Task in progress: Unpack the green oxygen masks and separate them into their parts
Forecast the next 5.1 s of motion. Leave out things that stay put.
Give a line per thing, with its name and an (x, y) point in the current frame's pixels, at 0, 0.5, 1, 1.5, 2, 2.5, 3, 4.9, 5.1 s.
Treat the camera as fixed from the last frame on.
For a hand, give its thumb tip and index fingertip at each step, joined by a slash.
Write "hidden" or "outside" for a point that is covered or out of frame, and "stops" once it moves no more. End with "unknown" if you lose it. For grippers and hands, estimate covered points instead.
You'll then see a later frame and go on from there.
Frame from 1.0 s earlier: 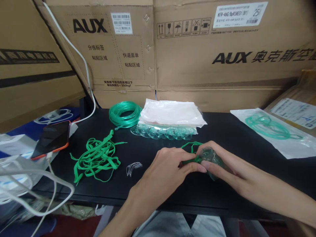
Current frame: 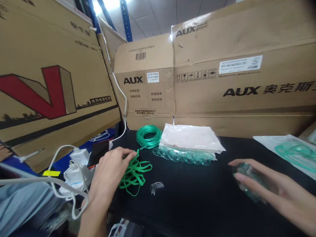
clear green oxygen mask: (250, 182) (222, 190) (214, 176) (215, 178) (215, 177) (214, 180) (221, 188) hidden (221, 190)
metal nose clip: hidden hidden (207, 172) (209, 176) (211, 171) (207, 170) (210, 178) (158, 185) (161, 186)
left hand: (134, 152)/(133, 155) (213, 176)/(209, 194) (209, 168)/(208, 189) (208, 174)/(217, 176) (211, 173)/(211, 173) (208, 174)/(209, 177) (214, 184)/(216, 172) (161, 186)/(161, 175) (162, 185)/(166, 183)
right hand: (231, 179)/(227, 167) (205, 189)/(202, 183) (212, 176)/(205, 163) (210, 177)/(204, 165) (211, 175)/(206, 163) (209, 176)/(203, 166) (211, 176)/(206, 173) unknown

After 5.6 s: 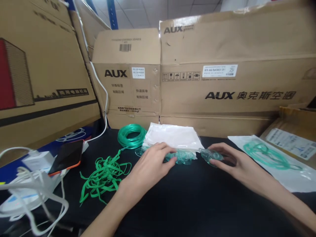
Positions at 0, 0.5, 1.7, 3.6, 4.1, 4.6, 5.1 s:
clear green oxygen mask: (211, 157) (197, 159) hidden hidden hidden hidden hidden
white and clear plastic pouch: (273, 160) (273, 160) (298, 208) hidden (190, 123) (176, 136) (175, 135)
coiled green oxygen tubing: (268, 155) (268, 155) (286, 197) hidden hidden (260, 218) (210, 201)
clear green oxygen mask: hidden hidden (261, 180) hidden hidden (238, 190) (190, 186)
green elastic strap: hidden hidden hidden hidden hidden (279, 200) (203, 174)
left hand: (174, 159)/(177, 155) (184, 157)/(183, 152) (250, 174)/(232, 166) outside/(315, 179) (162, 117)/(162, 115) (170, 141)/(171, 135) (179, 138)/(174, 130)
right hand: (210, 160)/(207, 153) (197, 161)/(194, 154) unknown

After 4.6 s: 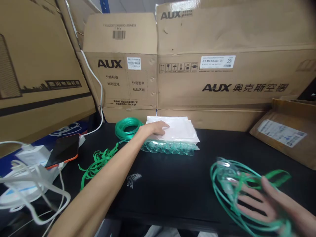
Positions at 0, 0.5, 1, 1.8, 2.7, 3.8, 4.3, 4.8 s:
coiled green oxygen tubing: (247, 197) (204, 186) (204, 184) (202, 195) (205, 198) (212, 191) (236, 182) (180, 137)
clear green oxygen mask: (229, 175) (185, 173) (185, 181) (191, 195) (190, 195) hidden (169, 182) (169, 182)
green elastic strap: (264, 181) (198, 162) (194, 163) (184, 164) (181, 165) hidden (177, 165) (177, 165)
left hand: (167, 133)/(168, 127) (176, 130)/(171, 122) (193, 176)/(186, 166) (206, 212)/(200, 191) (197, 207)/(198, 195) (200, 169)/(189, 164) (230, 196)/(217, 190) (164, 133)/(165, 127)
right hand: (255, 176)/(237, 176) (212, 161)/(208, 152) (200, 209)/(199, 201) (207, 204)/(205, 207) (207, 203)/(200, 206) unknown

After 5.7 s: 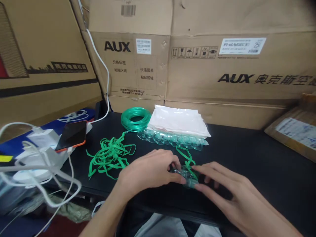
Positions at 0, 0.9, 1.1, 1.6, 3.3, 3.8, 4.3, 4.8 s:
clear green oxygen mask: (185, 176) (216, 178) (218, 181) (231, 174) (226, 179) (225, 177) (223, 175) (212, 170)
green elastic strap: (187, 160) (203, 185) (218, 195) (196, 157) (192, 171) (151, 139) hidden hidden
left hand: (189, 182)/(182, 171) (215, 195)/(219, 189) (225, 203)/(222, 204) (184, 161)/(181, 167) (192, 177)/(193, 174) (149, 138)/(149, 141) (207, 165)/(201, 164) (211, 165)/(216, 171)
right hand: (198, 185)/(190, 170) (211, 181)/(207, 168) (216, 181)/(209, 172) (233, 169)/(222, 166) (226, 176)/(224, 166) unknown

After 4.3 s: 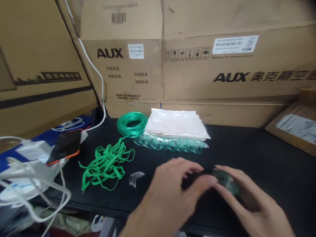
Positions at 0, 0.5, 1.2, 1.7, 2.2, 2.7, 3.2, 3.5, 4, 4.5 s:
clear green oxygen mask: (225, 182) (213, 178) (220, 190) (222, 185) (219, 184) (221, 191) (214, 184) (215, 185) (215, 185) (210, 185)
metal nose clip: hidden (208, 176) (215, 188) (217, 180) (214, 177) (213, 184) (203, 180) (208, 180) (203, 174) (148, 186)
left hand: (206, 173)/(201, 171) (211, 173)/(218, 179) (213, 187)/(213, 181) (221, 188)/(221, 191) (218, 183)/(218, 188) (221, 199)/(218, 178) (209, 192)/(207, 173) (210, 192)/(211, 174) (207, 186)/(209, 172) (146, 197)/(155, 181)
right hand: (218, 187)/(216, 172) (215, 185)/(207, 166) (214, 185)/(208, 172) (216, 183)/(211, 169) (216, 186)/(209, 170) (216, 183)/(212, 171) (213, 193)/(209, 173) (212, 193)/(209, 176) (210, 194)/(207, 176) (208, 195)/(205, 175)

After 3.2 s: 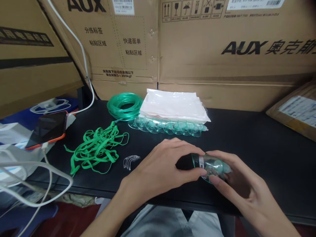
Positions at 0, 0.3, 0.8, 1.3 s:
metal nose clip: (201, 163) (207, 163) (203, 157) (142, 169)
left hand: (207, 174)/(206, 156) (209, 174)/(210, 157) (206, 169)/(209, 155) (140, 179)/(150, 164)

